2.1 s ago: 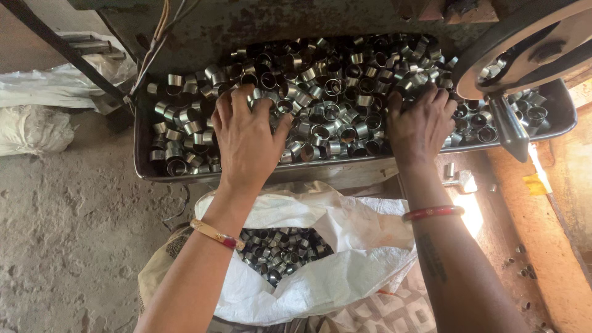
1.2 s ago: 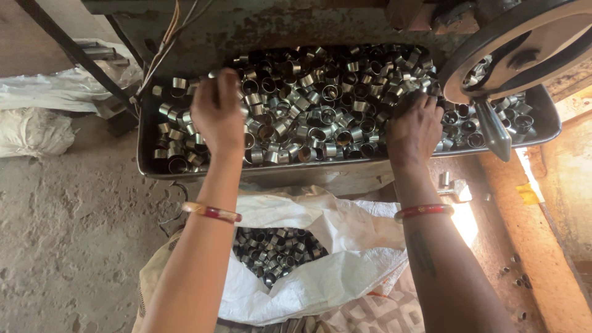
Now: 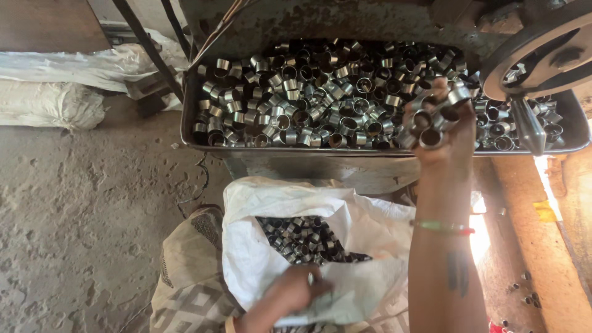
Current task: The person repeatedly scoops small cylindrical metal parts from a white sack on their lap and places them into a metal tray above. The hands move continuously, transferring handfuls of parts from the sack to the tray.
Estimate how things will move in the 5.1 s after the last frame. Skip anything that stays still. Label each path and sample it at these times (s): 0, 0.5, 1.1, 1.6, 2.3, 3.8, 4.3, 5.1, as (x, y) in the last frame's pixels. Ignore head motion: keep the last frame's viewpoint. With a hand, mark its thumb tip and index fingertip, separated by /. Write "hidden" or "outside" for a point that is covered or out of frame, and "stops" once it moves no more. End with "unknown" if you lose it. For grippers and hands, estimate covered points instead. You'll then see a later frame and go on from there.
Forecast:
handful of metal rings: (312, 278) (308, 198) (329, 241) (316, 251) (318, 252) (320, 243) (324, 250) (321, 245)
handful of metal rings: (433, 117) (374, 224) (360, 224) (379, 222) (330, 233) (342, 230) (375, 224) (341, 238)
left hand: (329, 287)/(316, 288) (305, 175)/(314, 182) (337, 244)/(339, 235) (308, 229)/(319, 231) (303, 228)/(322, 233) (338, 248)/(328, 232) (315, 234)/(329, 227) (327, 237)/(331, 233)
right hand: (464, 87)/(447, 85) (386, 177)/(371, 187) (372, 187)/(361, 195) (391, 184)/(381, 193) (346, 209)/(323, 212) (364, 212)/(344, 218) (390, 190)/(376, 199) (341, 208)/(332, 218)

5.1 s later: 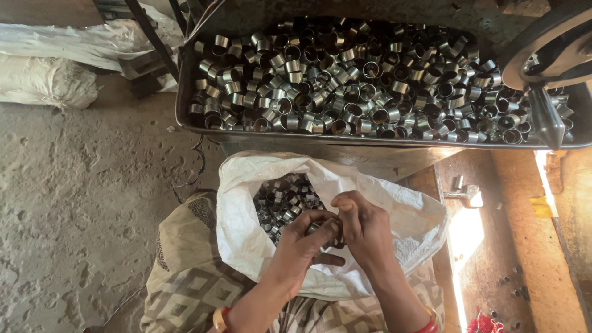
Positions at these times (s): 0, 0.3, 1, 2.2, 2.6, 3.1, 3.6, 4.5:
handful of metal rings: (345, 227) (363, 229) (356, 226) hidden hidden hidden hidden hidden
handful of metal rings: hidden hidden hidden hidden hidden (298, 85) (324, 138) (313, 219)
handful of metal rings: hidden hidden hidden hidden hidden (409, 100) (374, 127) (372, 209)
left hand: (331, 226)/(334, 222) (312, 213)/(320, 209) (299, 213)/(311, 214) (332, 131)/(303, 86) (322, 127)/(306, 90) (302, 85)/(306, 71) (314, 124)/(329, 113) (297, 200)/(313, 193)
right hand: (346, 196)/(336, 207) (385, 181)/(354, 199) (388, 194)/(348, 192) (351, 124)/(376, 82) (357, 129)/(369, 74) (411, 102)/(407, 92) (390, 123)/(385, 113) (383, 205)/(378, 198)

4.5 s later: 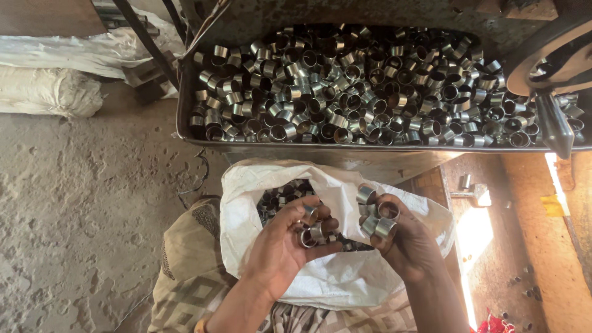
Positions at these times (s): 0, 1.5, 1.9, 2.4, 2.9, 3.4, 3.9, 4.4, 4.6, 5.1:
handful of metal rings: (314, 228) (309, 226) (301, 220) (307, 233) (316, 235) hidden hidden hidden hidden hidden
handful of metal rings: (376, 215) (363, 235) (348, 238) (340, 233) hidden hidden hidden hidden hidden hidden
handful of metal rings: hidden hidden hidden hidden hidden hidden hidden (269, 106) (266, 99) (288, 85)
handful of metal rings: hidden hidden hidden hidden hidden hidden hidden (369, 120) (378, 112) (395, 109)
left hand: (298, 208)/(314, 200) (300, 216)/(310, 216) (293, 218)/(307, 215) (288, 218)/(327, 216) (304, 222)/(322, 217) (303, 189)/(293, 184) (300, 138)/(285, 92) (274, 103)/(277, 87) (256, 82)/(256, 68) (280, 68)/(277, 51)
right hand: (386, 210)/(381, 203) (375, 228)/(368, 225) (360, 228)/(350, 221) (342, 239)/(341, 204) (351, 221)/(350, 214) (386, 128)/(400, 102) (327, 139)/(357, 99) (348, 129)/(367, 118) (366, 111)/(381, 113) (382, 105)/(397, 104)

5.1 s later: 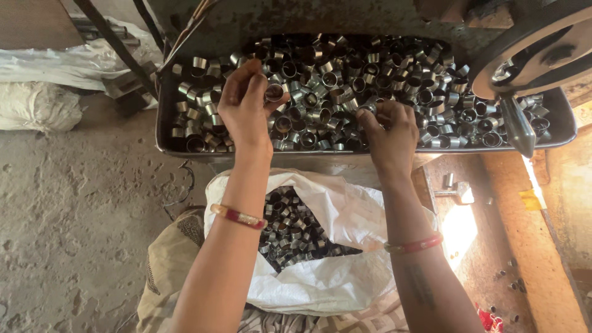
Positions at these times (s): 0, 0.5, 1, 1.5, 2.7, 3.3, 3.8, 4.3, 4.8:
handful of metal rings: (270, 93) (301, 144) (318, 190) (323, 203) hidden hidden hidden hidden hidden
handful of metal rings: (376, 113) (402, 103) (411, 109) (412, 104) (360, 216) (344, 231) (342, 243) (308, 247) (309, 247)
left hand: (261, 78)/(258, 61) (274, 125)/(302, 116) (298, 169)/(320, 156) (293, 178)/(327, 172) (298, 269)/(288, 244) (320, 238)/(318, 219) (281, 215)/(281, 203) (291, 229)/(311, 229) (308, 252)/(316, 232)
right hand: (363, 109)/(377, 107) (427, 95)/(426, 95) (449, 94)/(428, 92) (432, 101)/(420, 83) (377, 205)/(360, 197) (360, 218)/(335, 205) (354, 225)/(327, 217) (317, 255)/(303, 235) (316, 261)/(323, 248)

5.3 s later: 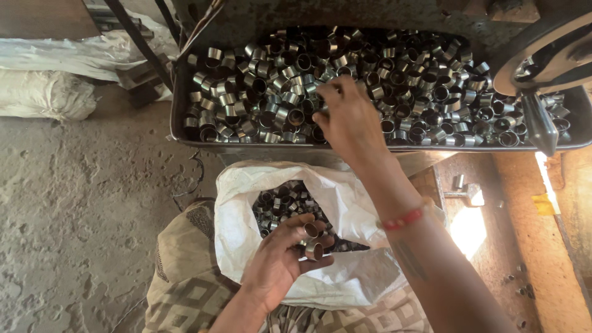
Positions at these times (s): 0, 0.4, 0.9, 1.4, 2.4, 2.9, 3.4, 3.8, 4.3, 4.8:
handful of metal rings: (312, 240) (312, 228) (316, 222) hidden hidden hidden hidden hidden hidden hidden
handful of metal rings: hidden hidden hidden hidden (274, 77) (304, 109) (321, 209) (289, 232) hidden hidden
handful of metal rings: hidden hidden hidden hidden (442, 103) (478, 109) (347, 228) (379, 228) (374, 224) (368, 236)
left hand: (300, 230)/(312, 219) (286, 210)/(310, 205) (298, 201)/(320, 199) (291, 220)/(294, 203) (268, 71)/(275, 63) (300, 114)/(309, 108) (319, 213)/(324, 200) (290, 238)/(287, 223) (307, 152)/(297, 133) (316, 101)/(319, 75)
right hand: (319, 113)/(323, 96) (355, 119)/(353, 115) (346, 183)/(336, 177) (402, 116)/(436, 95) (427, 103)/(435, 95) (510, 100)/(489, 107) (350, 211)/(333, 193) (387, 210)/(370, 203) (394, 205)/(363, 208) (383, 214)/(353, 221)

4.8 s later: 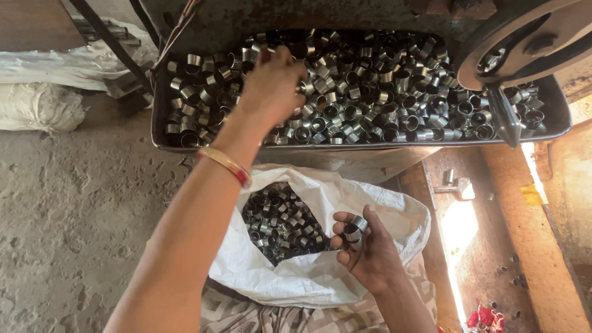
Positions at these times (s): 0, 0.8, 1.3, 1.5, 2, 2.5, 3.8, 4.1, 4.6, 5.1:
handful of metal rings: (354, 230) (340, 229) (338, 236) (349, 239) (344, 230) (320, 231) hidden hidden hidden hidden
handful of metal rings: (298, 85) (291, 152) (297, 222) (294, 225) (291, 231) (297, 248) hidden hidden hidden hidden
handful of metal rings: hidden hidden hidden hidden hidden hidden hidden (216, 102) (195, 68) (277, 130)
handful of metal rings: hidden hidden hidden hidden hidden hidden hidden hidden (429, 105) (460, 93)
left hand: (297, 102)/(299, 77) (280, 147)/(286, 131) (283, 221)/(287, 196) (280, 229)/(283, 204) (286, 226)/(292, 213) (284, 217)/(308, 222) (240, 129)/(219, 89) (225, 125)/(221, 94) (189, 75)/(182, 52) (263, 110)/(277, 108)
right hand: (368, 208)/(339, 217) (353, 211)/(330, 208) (341, 219)/(327, 214) (353, 215)/(339, 213) (358, 211)/(334, 209) (326, 232)/(310, 208) (398, 114)/(419, 93) (382, 132)/(402, 85) (421, 108)/(422, 95) (464, 84)/(465, 80)

